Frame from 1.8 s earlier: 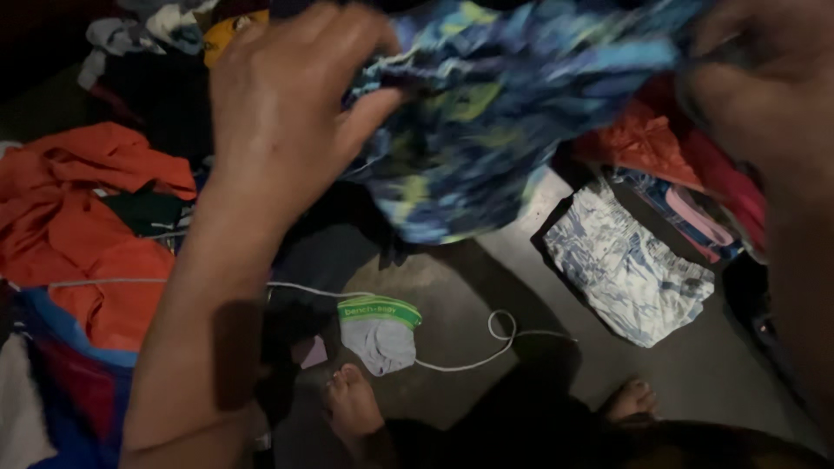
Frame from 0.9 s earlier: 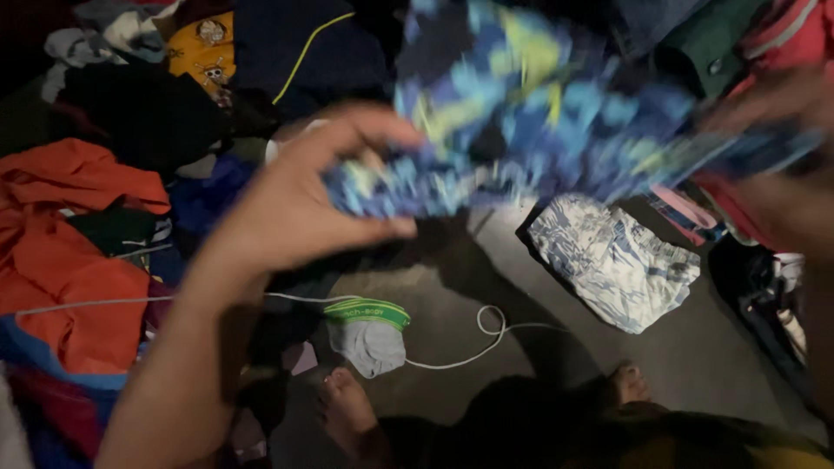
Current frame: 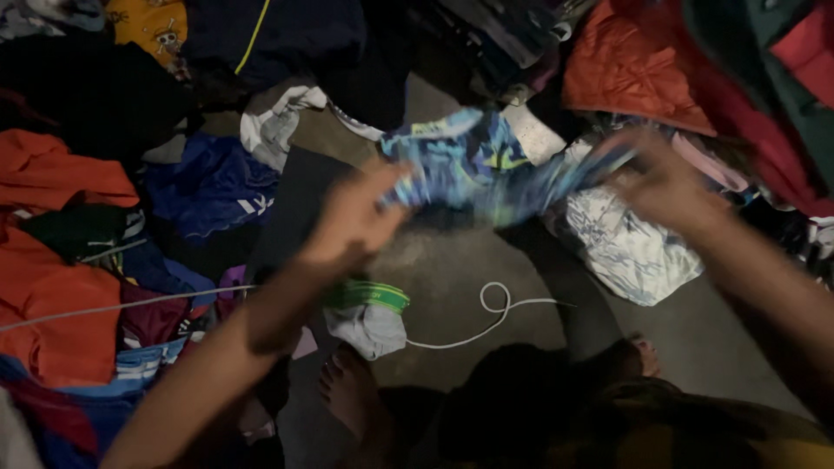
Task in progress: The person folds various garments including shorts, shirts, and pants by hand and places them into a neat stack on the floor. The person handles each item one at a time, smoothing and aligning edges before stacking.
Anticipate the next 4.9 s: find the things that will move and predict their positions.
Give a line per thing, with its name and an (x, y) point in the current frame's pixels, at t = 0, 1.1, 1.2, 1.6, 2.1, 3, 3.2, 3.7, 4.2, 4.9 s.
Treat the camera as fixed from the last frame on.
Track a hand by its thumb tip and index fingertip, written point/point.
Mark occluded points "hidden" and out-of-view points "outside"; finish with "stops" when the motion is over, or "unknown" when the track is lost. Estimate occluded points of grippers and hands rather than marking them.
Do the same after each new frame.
blue camouflage dinosaur shorts: (480, 172) (452, 190) (455, 193) (451, 143) (463, 149) (717, 214) (756, 205) (698, 203) (526, 307) (526, 307)
dark gray shorts: (297, 215) (297, 215) (297, 215) (297, 215) (297, 215) (297, 215) (297, 215) (297, 215) (297, 215) (318, 211)
left hand: (410, 215)/(420, 184) (406, 294)/(437, 255) (426, 288)/(438, 256) (380, 157)/(377, 142) (425, 170)/(418, 158) (562, 204)/(563, 176) (568, 206)/(590, 160) (573, 266)/(607, 237) (507, 286)/(502, 273) (336, 247)/(327, 215)
right hand: (601, 188)/(590, 163) (611, 226)/(585, 223) (575, 229)/(550, 224) (535, 120)/(541, 93) (483, 168)/(483, 156) (653, 292)/(649, 281) (678, 287)/(715, 276) (615, 292)/(607, 243) (551, 279)/(523, 260) (396, 231)/(367, 185)

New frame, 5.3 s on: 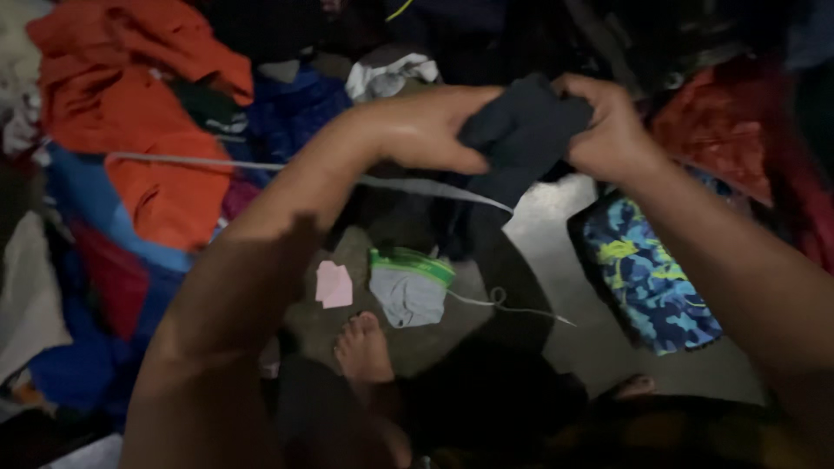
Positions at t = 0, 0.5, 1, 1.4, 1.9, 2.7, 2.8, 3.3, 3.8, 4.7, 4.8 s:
dark gray shorts: (519, 143) (542, 153) (572, 140) (547, 150) (589, 43) (587, 109) (576, 93) (537, 119) (585, 54) (543, 143) (501, 159)
left hand: (471, 166)/(501, 110) (495, 72)/(520, 79) (594, 127)/(572, 32) (542, 134)/(553, 34) outside (523, 57)/outside (490, 59)/outside (474, 39)/outside (446, 25)/outside (449, 281)/(488, 247) (451, 311)/(480, 276)
right hand: (539, 138)/(539, 101) (605, 151)/(621, 116) (556, 150)/(541, 123) (548, 162)/(538, 106) outside (664, 34)/outside (694, 16)/outside (634, 96)/(626, 62) (812, 26)/(791, 22) (665, 291)/(672, 277) (615, 310)/(611, 296)

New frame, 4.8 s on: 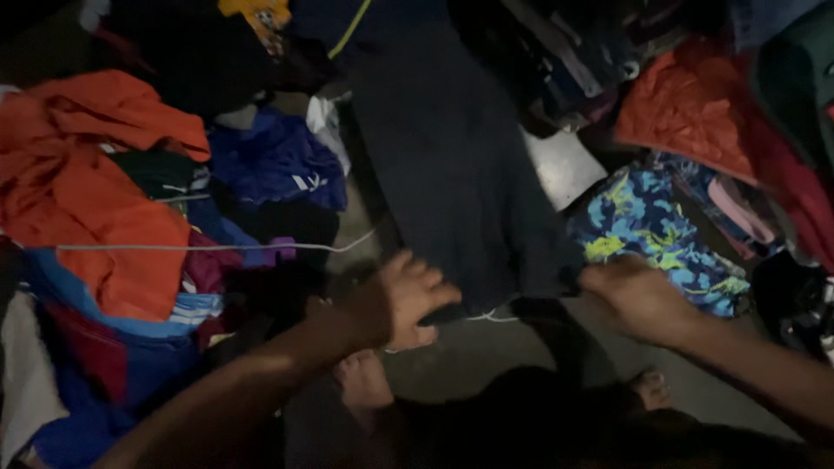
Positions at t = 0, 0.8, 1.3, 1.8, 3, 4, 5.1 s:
dark gray shorts: (456, 176) (454, 204) (452, 202) (455, 202) (464, 205) (482, 211) (788, 359)
left hand: (429, 334)/(455, 293) (411, 228)/(394, 218) (419, 212)/(406, 208) (417, 219)/(401, 242) (409, 223)/(397, 206) (448, 223)/(446, 211) (739, 324)/(738, 284)
right hand: (603, 306)/(596, 292) (507, 185)/(521, 172) (509, 186)/(519, 177) (494, 185)/(513, 187) (525, 229)/(529, 233) (537, 225)/(526, 215) (782, 403)/(831, 417)

